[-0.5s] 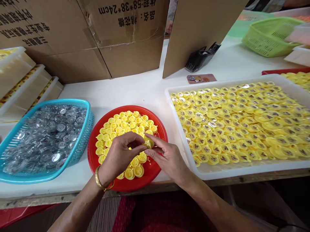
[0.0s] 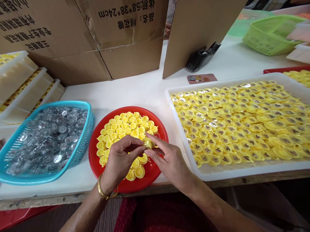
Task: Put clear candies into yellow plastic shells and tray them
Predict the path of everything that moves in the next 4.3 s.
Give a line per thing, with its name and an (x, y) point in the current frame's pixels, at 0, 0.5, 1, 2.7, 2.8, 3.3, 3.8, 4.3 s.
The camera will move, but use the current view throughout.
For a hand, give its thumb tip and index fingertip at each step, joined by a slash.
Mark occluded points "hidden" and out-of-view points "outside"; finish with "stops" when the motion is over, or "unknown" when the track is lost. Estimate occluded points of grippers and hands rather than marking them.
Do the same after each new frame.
right hand: (146, 150)/(144, 132) (145, 148)/(143, 133) (149, 146)/(145, 136) (242, 107)/(245, 107) unknown

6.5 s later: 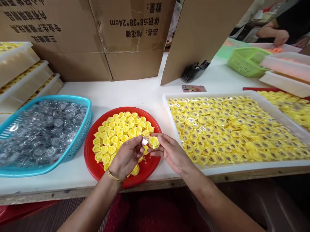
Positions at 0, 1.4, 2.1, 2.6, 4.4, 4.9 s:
yellow plastic shell: (154, 142) (162, 136) (163, 137) (161, 137) (147, 136) (232, 131)
clear round candy: (145, 141) (159, 125) (163, 135) (161, 136) hidden hidden
left hand: (143, 136)/(142, 140) (159, 123)/(162, 126) (163, 129)/(167, 129) (161, 131)/(165, 131) unknown
right hand: (156, 135)/(152, 135) (166, 126)/(158, 132) (167, 127)/(161, 134) (165, 128)/(157, 135) (142, 136)/(141, 134) (233, 123)/(232, 125)

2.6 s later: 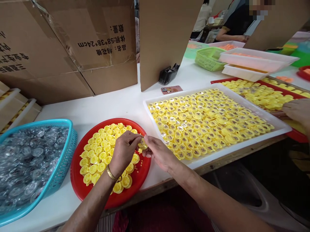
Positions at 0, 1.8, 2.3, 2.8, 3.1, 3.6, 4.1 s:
yellow plastic shell: (143, 144) (129, 147) (207, 123) hidden hidden hidden hidden
yellow plastic shell: hidden hidden (140, 148) (140, 148) (140, 148) (140, 148) (141, 157)
right hand: (144, 136)/(140, 143) (123, 148)/(124, 145) (205, 116)/(205, 117) (204, 113)/(206, 113) (212, 110)/(212, 112) (137, 162)/(133, 155) (135, 160)/(140, 154)

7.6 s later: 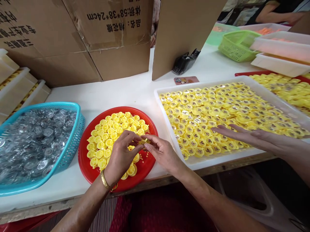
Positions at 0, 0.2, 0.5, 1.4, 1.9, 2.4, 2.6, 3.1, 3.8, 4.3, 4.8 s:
yellow plastic shell: (143, 142) (144, 142) (145, 144) (147, 145) (183, 125) (179, 119) (178, 119) (178, 118) hidden hidden hidden
left hand: (144, 144)/(142, 142) (144, 144)/(142, 143) (143, 144)/(142, 146) (148, 146)/(146, 145) (148, 146)/(145, 145) (148, 152)/(147, 152) (149, 152)/(148, 153) (145, 153)/(145, 154) (177, 117)/(179, 119) (181, 113)/(179, 113) (180, 99)/(180, 101)
right hand: (144, 143)/(140, 137) (144, 144)/(141, 139) (143, 147)/(140, 141) (148, 147)/(145, 144) (186, 121)/(185, 120) (181, 115)/(186, 118) (180, 114)/(186, 116) (184, 116)/(189, 118) (185, 113)/(187, 113) stops

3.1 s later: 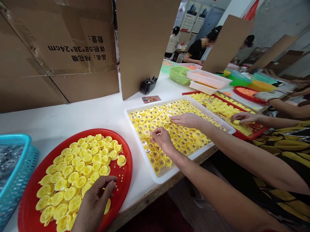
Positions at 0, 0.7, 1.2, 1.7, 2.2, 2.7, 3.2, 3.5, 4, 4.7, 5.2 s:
left hand: (115, 179)/(117, 179) (145, 133)/(147, 134) (148, 128)/(147, 129) (146, 117)/(147, 118) (146, 115)/(145, 112) (150, 123)/(150, 120) (146, 120)/(148, 117) (153, 125)/(153, 122) (151, 123)/(150, 124) (146, 133)/(149, 132) (145, 133)/(148, 130)
right hand: (151, 131)/(154, 132) (153, 128)/(153, 128) (152, 128)/(154, 127) (153, 128)/(155, 127) (153, 128)/(155, 127) (154, 128)/(155, 127) (154, 128)/(155, 126) (155, 129)/(155, 125) (155, 128)/(155, 123) (191, 138)/(198, 137) (157, 127)/(157, 125)

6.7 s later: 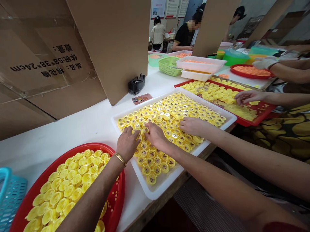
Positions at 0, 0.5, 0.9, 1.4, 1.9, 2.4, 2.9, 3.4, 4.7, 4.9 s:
left hand: (139, 139)/(140, 132) (138, 138)/(139, 132) (139, 138)/(140, 133) (139, 140)/(141, 134) (146, 151)/(149, 149) (142, 155)/(145, 151) (141, 150)/(145, 146) (143, 150)/(146, 148) (136, 134)/(134, 130) (137, 138)/(135, 131)
right hand: (146, 132)/(146, 127) (144, 132)/(142, 127) (157, 124)/(156, 120) (158, 123)/(157, 119) (150, 137)/(146, 135) (149, 132)/(147, 129) (154, 123)/(152, 121) (151, 121)/(151, 122) (134, 124)/(133, 117) (134, 124)/(133, 117)

